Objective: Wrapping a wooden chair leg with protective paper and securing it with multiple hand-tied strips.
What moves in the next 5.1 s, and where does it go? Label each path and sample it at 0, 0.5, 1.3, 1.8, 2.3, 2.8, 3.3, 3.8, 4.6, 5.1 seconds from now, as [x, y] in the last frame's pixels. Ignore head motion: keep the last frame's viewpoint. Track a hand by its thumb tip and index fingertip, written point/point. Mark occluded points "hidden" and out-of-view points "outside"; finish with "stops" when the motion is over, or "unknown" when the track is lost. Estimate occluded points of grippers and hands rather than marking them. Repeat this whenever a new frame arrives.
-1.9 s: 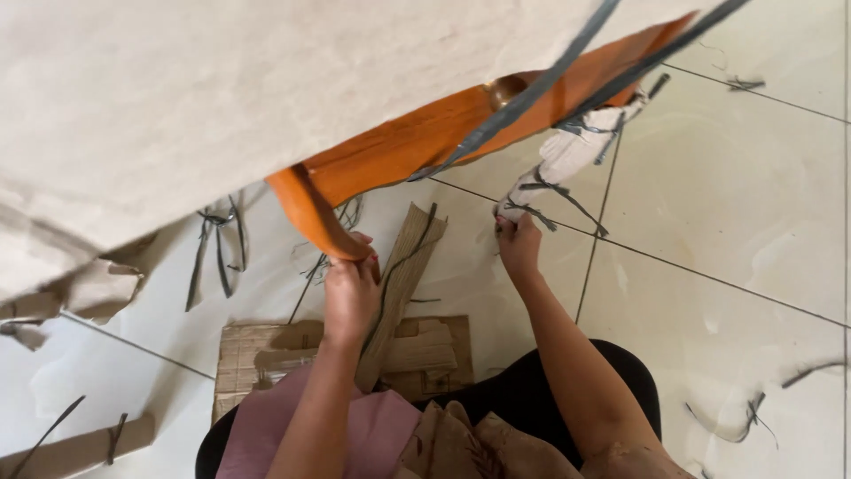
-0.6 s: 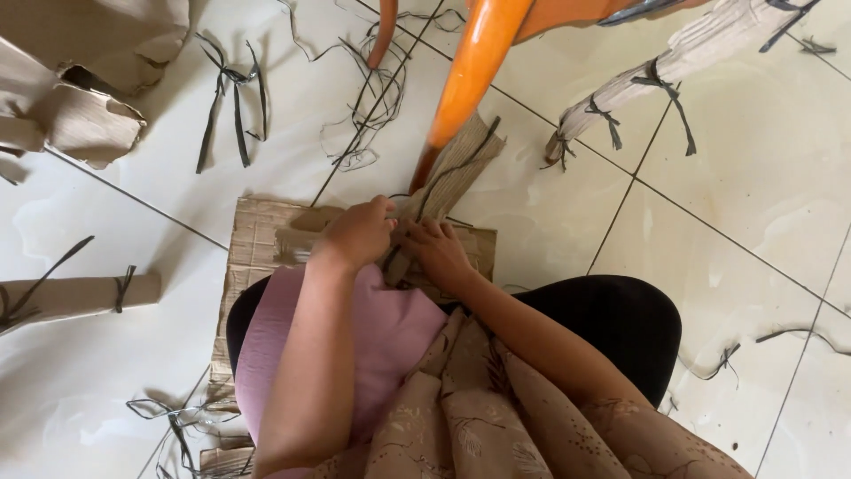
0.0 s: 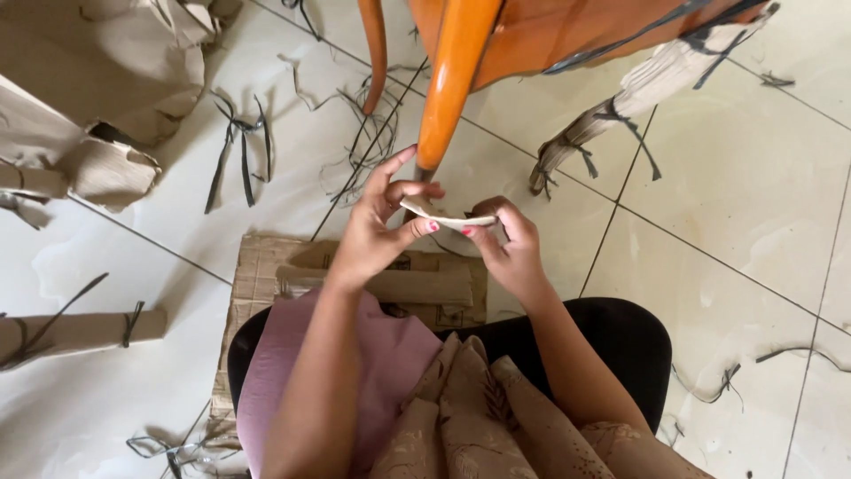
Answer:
brown cardboard wrapping sheet: [449, 224] [496, 257] [446, 193] [482, 182] [451, 324] [451, 337] [481, 259] [448, 173] [443, 127] [455, 143]
dark grey plastic tie strip: hidden hidden hidden hidden [425, 231] [436, 213] [543, 224] [506, 157] [481, 134] [464, 186]
left hand: [441, 226]/[411, 148] [466, 238]/[466, 225] [451, 186]/[439, 154] [475, 240]/[449, 144] [437, 322]/[433, 317] [442, 340]/[432, 322] [448, 258]/[457, 240] [441, 155]/[417, 138] [441, 125]/[438, 100] [453, 135]/[451, 123]
right hand: [461, 226]/[472, 223] [511, 253]/[489, 230] [464, 193]/[467, 178] [484, 212]/[516, 155] [462, 234]/[463, 228] [466, 233]/[455, 220] [554, 233]/[560, 234] [514, 176]/[506, 181] [491, 123]/[483, 146] [501, 132]/[486, 148]

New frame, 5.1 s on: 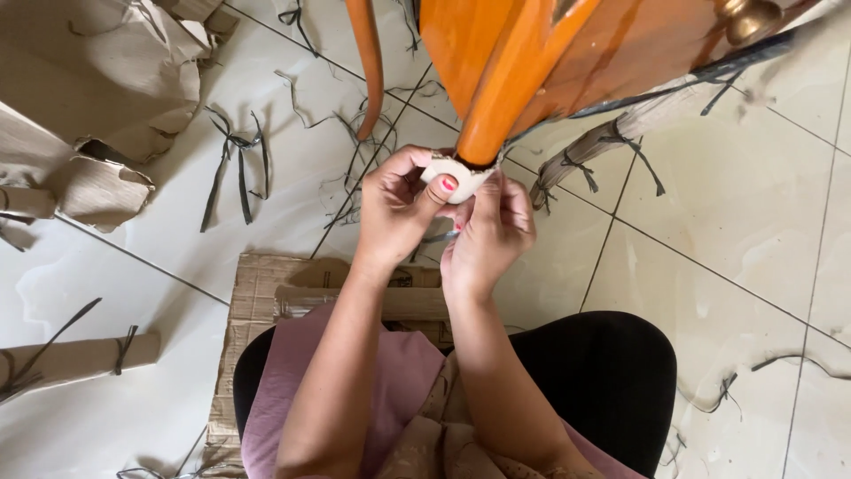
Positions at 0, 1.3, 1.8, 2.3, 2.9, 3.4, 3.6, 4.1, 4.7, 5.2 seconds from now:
brown cardboard wrapping sheet: [455, 184] [485, 204] [473, 206] [476, 199] [467, 215] stops
dark grey plastic tie strip: [463, 224] hidden [435, 186] hidden hidden [531, 270] [525, 249] [510, 233] [449, 234] [460, 232]
left hand: [452, 174]/[450, 161] [463, 193]/[471, 161] [417, 187]/[415, 200] [472, 258]/[470, 267] [511, 280]/[497, 281] [476, 226]/[488, 228] [478, 222]/[491, 219] [472, 229]/[493, 221] [467, 225]/[477, 216] [447, 257]/[452, 185]
right hand: [499, 169]/[484, 184] [453, 202]/[469, 174] [454, 188]/[476, 156] [457, 190]/[472, 161] [482, 246]/[488, 247] [495, 245]/[495, 247] [502, 251]/[510, 227] [467, 265]/[455, 263] [488, 242]/[478, 245] [496, 240]/[475, 231]

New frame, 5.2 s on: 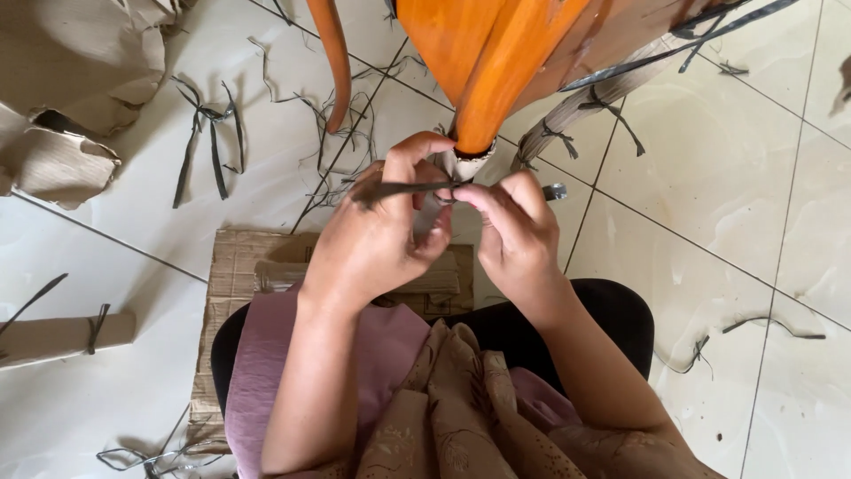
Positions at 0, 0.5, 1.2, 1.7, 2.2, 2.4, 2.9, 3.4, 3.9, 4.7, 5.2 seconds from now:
dark grey plastic tie strip: [445, 188] [448, 185] [435, 192] [439, 197] [435, 187] [448, 176] [441, 180] [430, 194] [482, 182] [458, 178] [449, 176]
left hand: [433, 215]/[437, 135] [457, 202]/[463, 196] [389, 211]/[408, 217] [346, 193]/[341, 182] [326, 152]/[312, 137] [321, 150]/[306, 136] [317, 151]/[343, 143] [450, 186]/[460, 188] [446, 172]/[449, 171] [448, 172]/[448, 172] [433, 172]/[430, 184]
right hand: [482, 197]/[461, 187] [472, 190]/[460, 201] [478, 193]/[455, 190] [477, 212]/[471, 225] [455, 224]/[462, 234] [498, 183]/[500, 201] [469, 171]/[482, 180] [470, 165]/[473, 178] [451, 210]/[449, 224] [470, 179]/[464, 174] [459, 174]/[457, 175]

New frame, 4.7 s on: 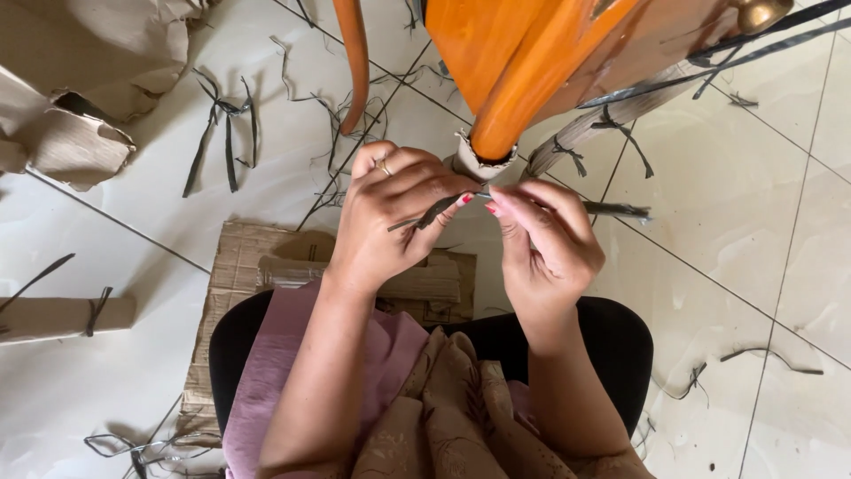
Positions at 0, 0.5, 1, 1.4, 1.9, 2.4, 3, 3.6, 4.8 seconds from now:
dark grey plastic tie strip: [479, 196] [471, 193] [470, 194] [468, 190] [472, 201] [468, 192] [474, 182] [476, 174] [476, 174]
left hand: [475, 192]/[473, 190] [459, 190]/[454, 201] [462, 204]/[462, 198] [474, 248]/[475, 226] [468, 200]/[468, 184] [445, 188]/[445, 184] [418, 170]/[425, 172] [381, 269]/[374, 242] [444, 324]/[428, 313]
right hand: [495, 200]/[490, 194] [483, 193]/[481, 195] [478, 203]/[469, 196] [484, 204]/[476, 208] [481, 202]/[467, 199] [489, 201]/[490, 193] [521, 177]/[517, 183] [472, 253]/[469, 242] [445, 226]/[441, 231]

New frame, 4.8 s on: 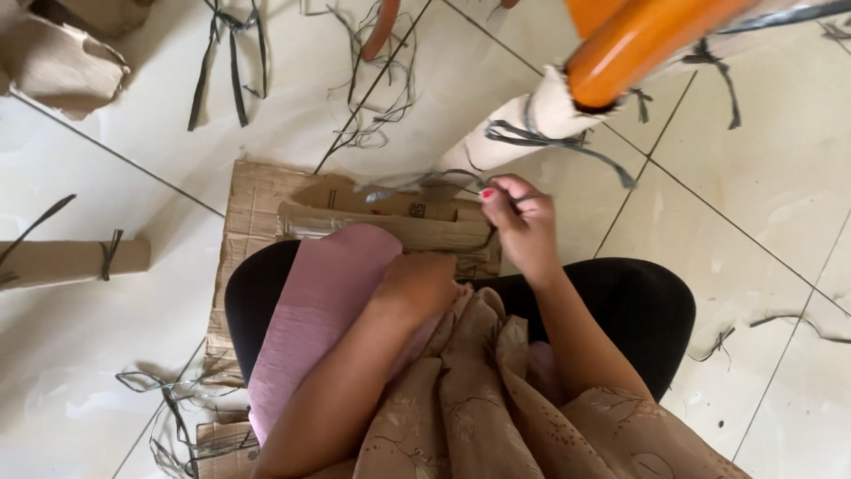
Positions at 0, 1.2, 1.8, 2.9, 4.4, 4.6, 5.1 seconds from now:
dark grey plastic tie strip: [459, 177] [536, 224] [502, 168] [428, 134] [475, 206] [485, 199] [487, 181]
left hand: [467, 289]/[450, 274] [485, 160]/[461, 124] [472, 130]/[480, 121] [431, 123]/[453, 134] [453, 184]/[458, 174] [481, 179]/[479, 177] [471, 184]/[472, 191]
right hand: [481, 188]/[475, 193] [571, 159]/[564, 165] [481, 163]/[510, 124] [447, 143]/[472, 112] [472, 218]/[477, 212] [481, 211]/[485, 209] [488, 181]/[491, 178]

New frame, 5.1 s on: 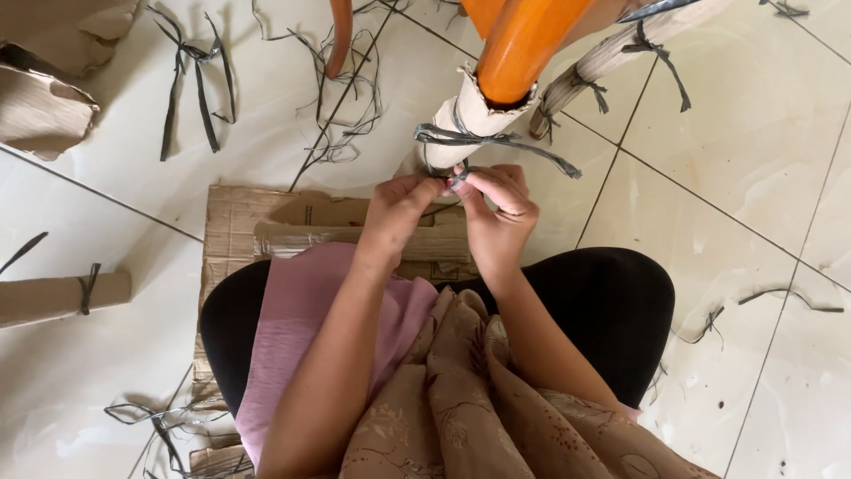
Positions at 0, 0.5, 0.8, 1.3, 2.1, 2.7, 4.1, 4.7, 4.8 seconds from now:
dark grey plastic tie strip: [453, 177] [453, 178] [454, 175] [440, 184] [437, 175] [418, 160] [452, 162] [442, 184] [441, 180]
left hand: [440, 181]/[443, 188] [444, 180]/[430, 174] [444, 187]/[445, 166] [423, 195]/[426, 184] [352, 124]/[373, 139] [342, 95]/[366, 110] [440, 166]/[439, 159] [444, 172]/[435, 160] [444, 171]/[438, 160]
right hand: [453, 177]/[455, 174] [445, 176]/[453, 169] [449, 178]/[447, 172] [454, 192]/[448, 189] [475, 215]/[462, 220] [457, 216]/[476, 223] [461, 179]/[463, 165] [460, 183]/[464, 192] [471, 168]/[473, 166]

